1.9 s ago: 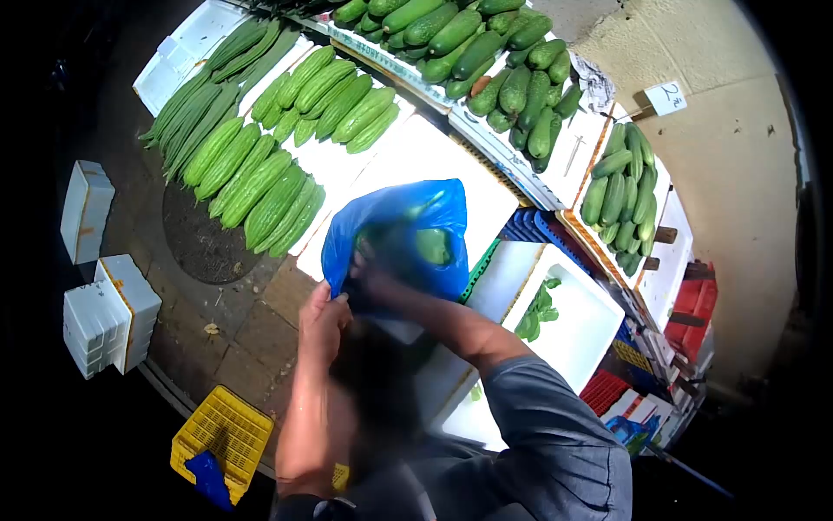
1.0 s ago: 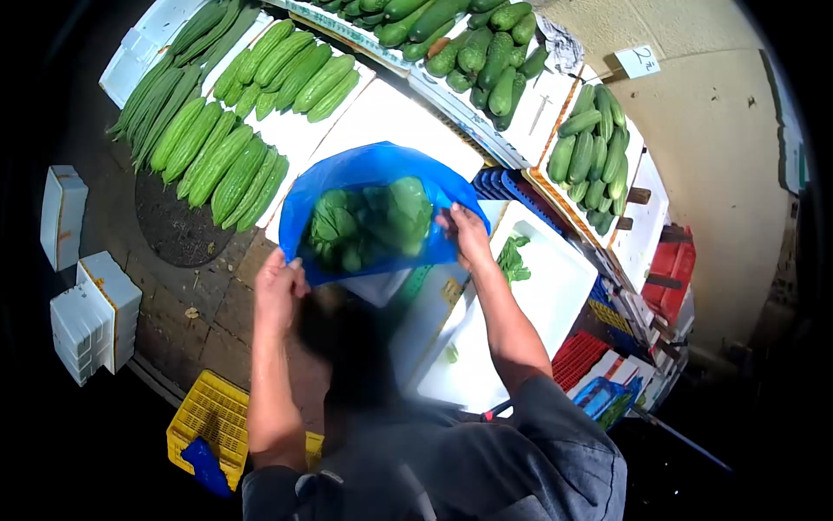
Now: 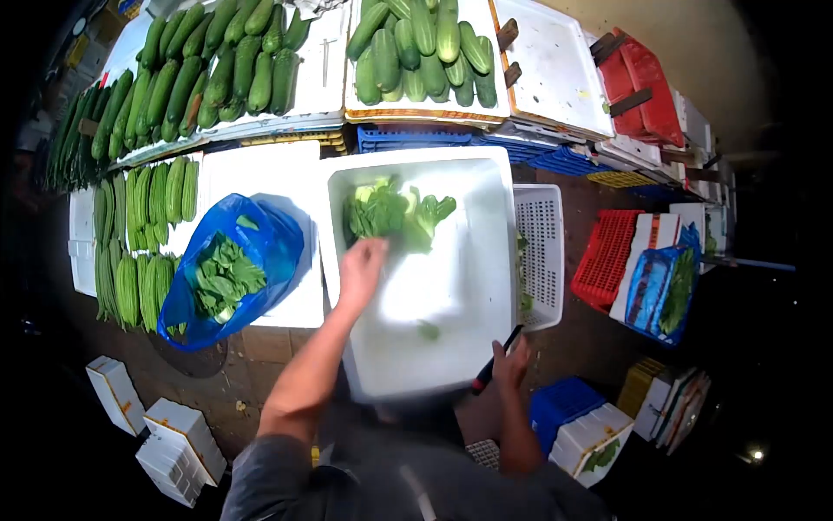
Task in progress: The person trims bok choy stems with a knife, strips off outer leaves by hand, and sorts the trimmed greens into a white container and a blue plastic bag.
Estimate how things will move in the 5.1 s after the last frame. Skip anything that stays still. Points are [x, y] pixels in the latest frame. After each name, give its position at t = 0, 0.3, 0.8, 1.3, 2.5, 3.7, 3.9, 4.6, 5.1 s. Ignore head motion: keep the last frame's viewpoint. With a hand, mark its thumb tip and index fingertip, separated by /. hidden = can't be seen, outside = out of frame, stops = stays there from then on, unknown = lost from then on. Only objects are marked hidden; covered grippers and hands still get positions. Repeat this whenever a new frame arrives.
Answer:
knife with black and red handle: [495, 362] [490, 365] [490, 367] [493, 381] [507, 358] [527, 348] [537, 343] [569, 335] [550, 310]
bok choy head: [427, 219] [427, 219] [427, 219] [427, 210] [486, 322] [542, 370] [546, 372] [539, 364] [551, 378]
left hand: [381, 247]/[377, 247] [401, 196]/[377, 192] [419, 212]/[409, 195] [432, 242]/[434, 225] [460, 302]/[467, 297] [550, 386]/[552, 356] [553, 386]/[556, 357] [540, 337]/[546, 325] [565, 353]/[567, 337]
right hand: [498, 344]/[520, 335] [491, 351]/[518, 339] [495, 354]/[517, 339] [513, 360]/[521, 348] [522, 331]/[511, 315] [569, 387]/[572, 355] [572, 382]/[572, 355] [609, 317]/[589, 332] [569, 361]/[573, 334]

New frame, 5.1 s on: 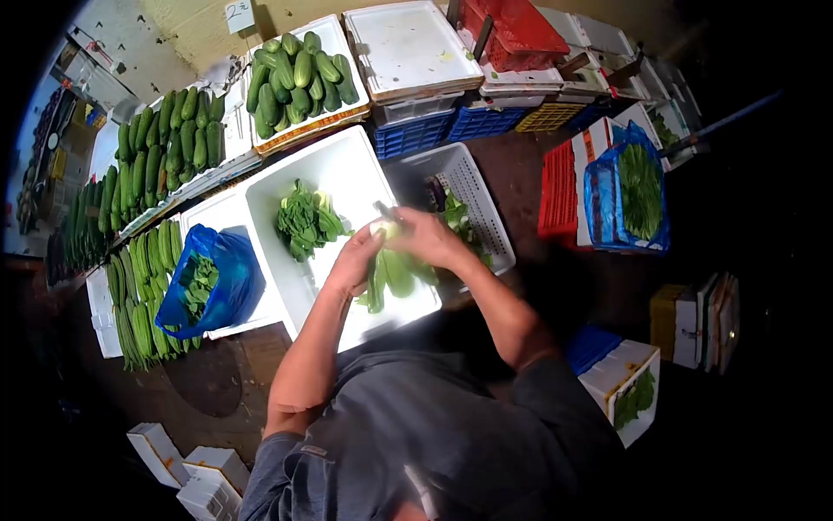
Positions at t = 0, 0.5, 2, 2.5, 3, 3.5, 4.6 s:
knife with black and red handle: [389, 215] [474, 245] [379, 299] [350, 286] [321, 215] [303, 193] [288, 239]
bok choy head: [392, 264] [374, 272] [182, 293] [197, 281] hidden hidden hidden
bok choy head: hidden hidden hidden hidden [300, 210] [297, 213] [292, 263]
left hand: [381, 232]/[392, 223] [378, 246]/[394, 236] [176, 282]/[175, 285] [209, 293]/[210, 292] [212, 319]/[209, 316] [269, 302]/[269, 298] [267, 247]/[292, 247]
right hand: [390, 239]/[395, 219] [444, 222]/[448, 210] [360, 268]/[365, 283] [332, 268]/[339, 275] [308, 212]/[315, 206] [301, 198]/[305, 199] [284, 245]/[284, 242]

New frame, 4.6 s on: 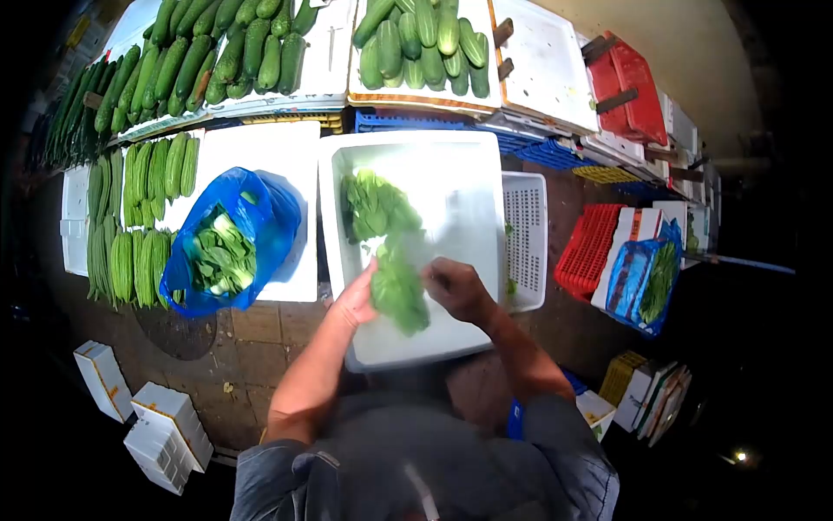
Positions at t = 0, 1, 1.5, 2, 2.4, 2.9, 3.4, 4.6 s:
knife with black and red handle: [436, 276] [541, 366] [555, 363] [566, 361] [582, 363] [584, 365] [586, 368] [572, 363]
bok choy head: [398, 284] [515, 338] [526, 346] [523, 344] [538, 324] [535, 310] [528, 322] [554, 333]
left hand: [372, 254]/[400, 261] [526, 375]/[536, 341] [544, 382]/[557, 353] [553, 383]/[561, 358] [573, 368]/[578, 340] [575, 354]/[575, 325] [581, 348]/[583, 329] [587, 298]/[585, 294]
right hand: [427, 282]/[428, 277] [553, 380]/[554, 333] [568, 390]/[566, 350] [577, 373]/[571, 346] [593, 327]/[573, 331] [577, 343]/[581, 325] [591, 342]/[591, 318] [596, 330]/[589, 322]

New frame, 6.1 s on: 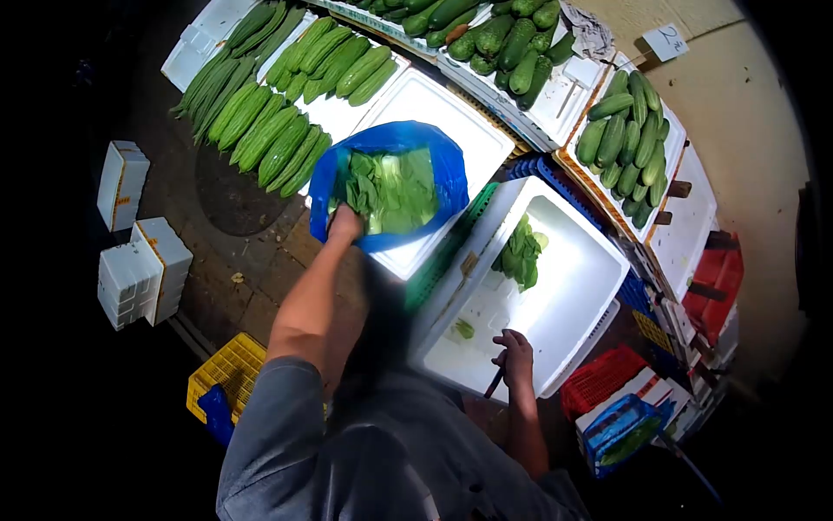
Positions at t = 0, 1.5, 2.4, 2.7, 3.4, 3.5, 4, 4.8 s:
knife with black and red handle: [498, 374] hidden [550, 247] [561, 278] [601, 379] [607, 389] [589, 430] [593, 429]
bok choy head: hidden [536, 254] [530, 261] [541, 278] [580, 377] [584, 388] [593, 399] [600, 394]
left hand: [365, 214]/[354, 207] [373, 219]/[359, 207] [431, 314]/[429, 307] [475, 325]/[471, 317] [600, 389]/[604, 361] [603, 399]/[608, 374] [619, 391]/[618, 381] [597, 413]/[614, 387]
right hand: [507, 334]/[504, 331] [508, 231]/[517, 232] [542, 248]/[549, 252] [552, 274]/[558, 272] [590, 384]/[607, 365] [595, 396]/[611, 377] [606, 411]/[602, 407] [590, 437]/[595, 423]

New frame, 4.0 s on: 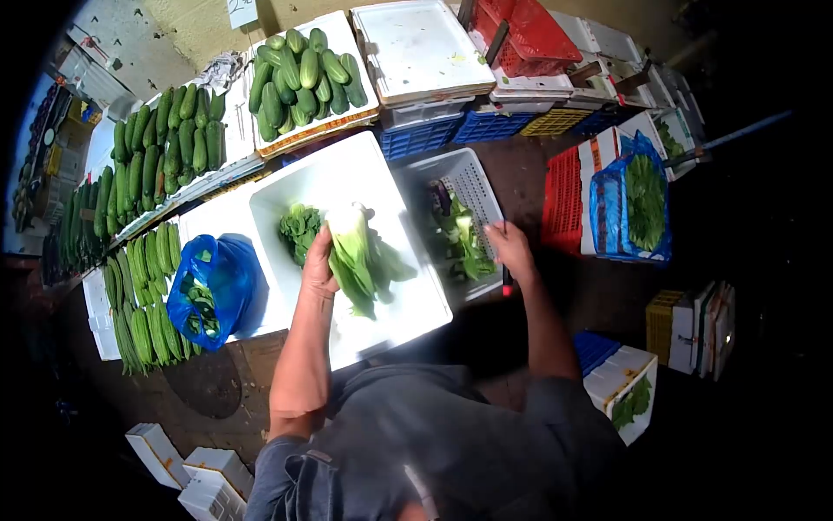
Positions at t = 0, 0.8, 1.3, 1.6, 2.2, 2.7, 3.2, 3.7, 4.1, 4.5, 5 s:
knife with black and red handle: [505, 260] [440, 265] [388, 268] [401, 253] [488, 283] [487, 278] [447, 261] [205, 265] [204, 273] [217, 282] [207, 267]
bok choy head: [351, 254] [375, 240] [388, 260] [387, 264] [395, 268] [331, 284] [223, 328] [193, 305] [194, 302] [229, 309] [177, 291]
left hand: [327, 225]/[361, 213] [394, 254]/[372, 220] [396, 276]/[384, 241] [403, 276]/[393, 243] [400, 250]/[397, 226] [302, 254]/[316, 250] [205, 311]/[205, 306] [181, 295]/[181, 294] [183, 299]/[186, 293] [212, 307]/[216, 298] [170, 287]/[167, 284]
right hand: [486, 229]/[488, 230] [443, 275]/[442, 258] [400, 281]/[407, 240] [416, 272]/[414, 248] [490, 242]/[475, 250] [503, 240]/[487, 258] [453, 220]/[444, 236] [204, 273]/[204, 264] [195, 277]/[198, 270] [201, 275]/[205, 273] [199, 264]/[201, 264]

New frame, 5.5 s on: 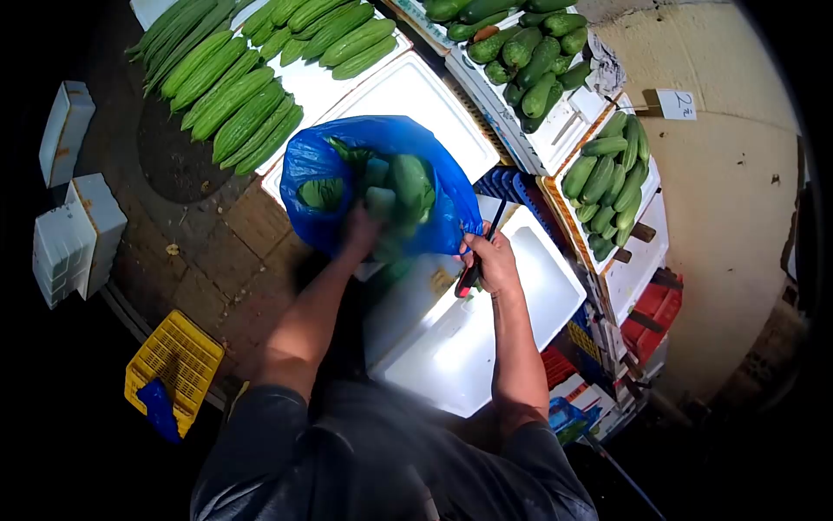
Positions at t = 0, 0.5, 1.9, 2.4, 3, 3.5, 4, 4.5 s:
blue plastic bag: [380, 189] [386, 182] [376, 189] [376, 189] [364, 183] stops
knife with black and red handle: [479, 255] [483, 251] [477, 254] [475, 253] [491, 316] hidden hidden hidden
bok choy head: [383, 219] [386, 212] [384, 213] [386, 215] [399, 223] [404, 232] stops
bok choy head: hidden hidden hidden hidden [497, 265] [496, 259] [496, 267] [498, 289]
left hand: [386, 219]/[368, 205] [392, 211]/[382, 201] [387, 222]/[386, 198] [386, 216]/[391, 201] [398, 231]/[391, 217] [405, 336]/[401, 329] [440, 329]/[438, 322] [461, 328]/[457, 326]
right hand: [467, 236]/[464, 230] [475, 227]/[475, 225] [466, 232]/[467, 233] [464, 231]/[463, 229] [494, 295]/[493, 291] [481, 251]/[484, 252] [493, 272]/[490, 271] [496, 301]/[493, 301]

